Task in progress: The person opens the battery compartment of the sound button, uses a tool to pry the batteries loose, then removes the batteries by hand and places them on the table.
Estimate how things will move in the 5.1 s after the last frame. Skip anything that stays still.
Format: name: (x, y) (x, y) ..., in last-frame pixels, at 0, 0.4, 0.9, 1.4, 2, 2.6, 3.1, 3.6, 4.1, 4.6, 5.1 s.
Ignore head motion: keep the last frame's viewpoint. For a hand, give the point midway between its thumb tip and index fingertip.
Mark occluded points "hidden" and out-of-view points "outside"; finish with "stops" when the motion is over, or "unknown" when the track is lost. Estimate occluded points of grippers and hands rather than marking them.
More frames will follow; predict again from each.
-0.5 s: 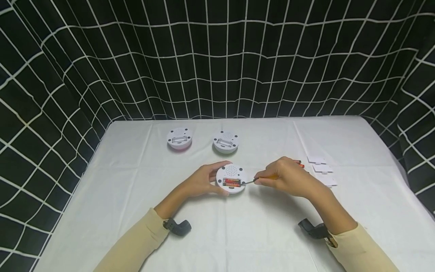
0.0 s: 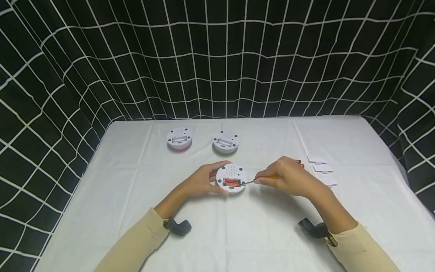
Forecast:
yellow-handled screwdriver: (264, 178) (264, 178) (262, 177) (266, 177) (247, 201) (239, 210) (235, 213) (234, 215) stops
right hand: (262, 178) (262, 178) (260, 178) (264, 177) (250, 197) (243, 203) (247, 208) stops

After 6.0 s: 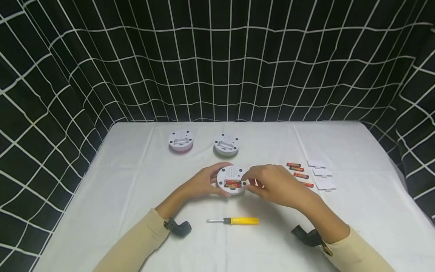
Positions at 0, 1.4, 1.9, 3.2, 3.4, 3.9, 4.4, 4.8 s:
red battery: (232, 182) (232, 182) (233, 182) (253, 182) (257, 182) (273, 183) (288, 187) (298, 191)
right hand: (252, 181) (247, 177) (249, 179) (266, 179) (270, 180) (284, 182) (299, 185) (307, 188)

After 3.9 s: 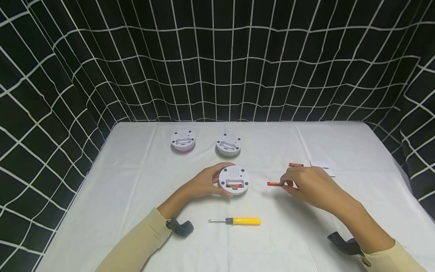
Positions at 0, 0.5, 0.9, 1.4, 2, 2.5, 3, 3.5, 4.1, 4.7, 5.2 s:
red battery: (275, 184) (290, 187) (300, 191) (308, 194) (309, 192) (310, 193) (310, 192) hidden hidden hidden hidden
right hand: (287, 183) (301, 186) (309, 189) (317, 191) (317, 189) (317, 190) (316, 189) (305, 185) (288, 185) (273, 185) (265, 184)

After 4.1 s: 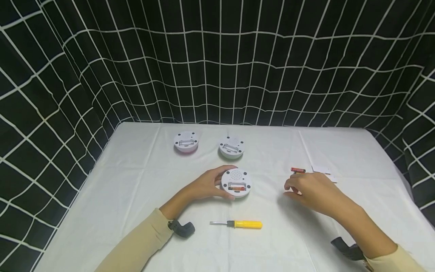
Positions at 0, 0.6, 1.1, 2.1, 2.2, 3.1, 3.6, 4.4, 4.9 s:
red battery: (237, 189) (237, 189) (237, 189) (237, 189) (236, 188) (240, 188) (246, 188) (268, 192) (282, 197)
right hand: (290, 189) (276, 189) (267, 187) (251, 184) (250, 185) (251, 184) (259, 185) (280, 190) (292, 195)

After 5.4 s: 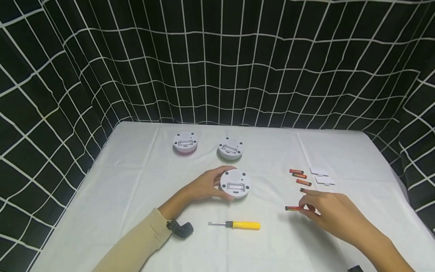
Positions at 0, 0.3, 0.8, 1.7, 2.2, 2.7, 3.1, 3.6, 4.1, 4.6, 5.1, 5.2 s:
red battery: (294, 208) (301, 212) (311, 215) (314, 210) (316, 210) (317, 212) hidden hidden hidden (319, 212) stops
right hand: (304, 204) (310, 208) (319, 210) (322, 206) (323, 207) (322, 207) (314, 203) (286, 192) (260, 181) (251, 177) (249, 180) (249, 180)

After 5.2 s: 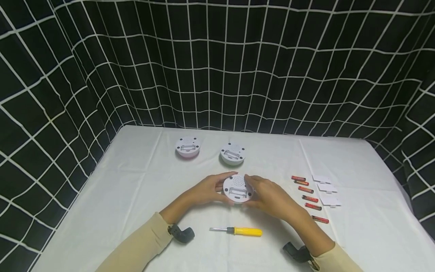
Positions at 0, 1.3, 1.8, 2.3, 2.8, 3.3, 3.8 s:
white round sound button: (238, 189) (246, 185) (261, 182) (272, 171) (278, 161) (278, 159) (278, 157)
left hand: (242, 182) (248, 179) (262, 178) (274, 169) (280, 161) stops
right hand: (251, 185) (259, 183) (274, 181) (284, 171) (289, 161) (288, 159) (287, 158)

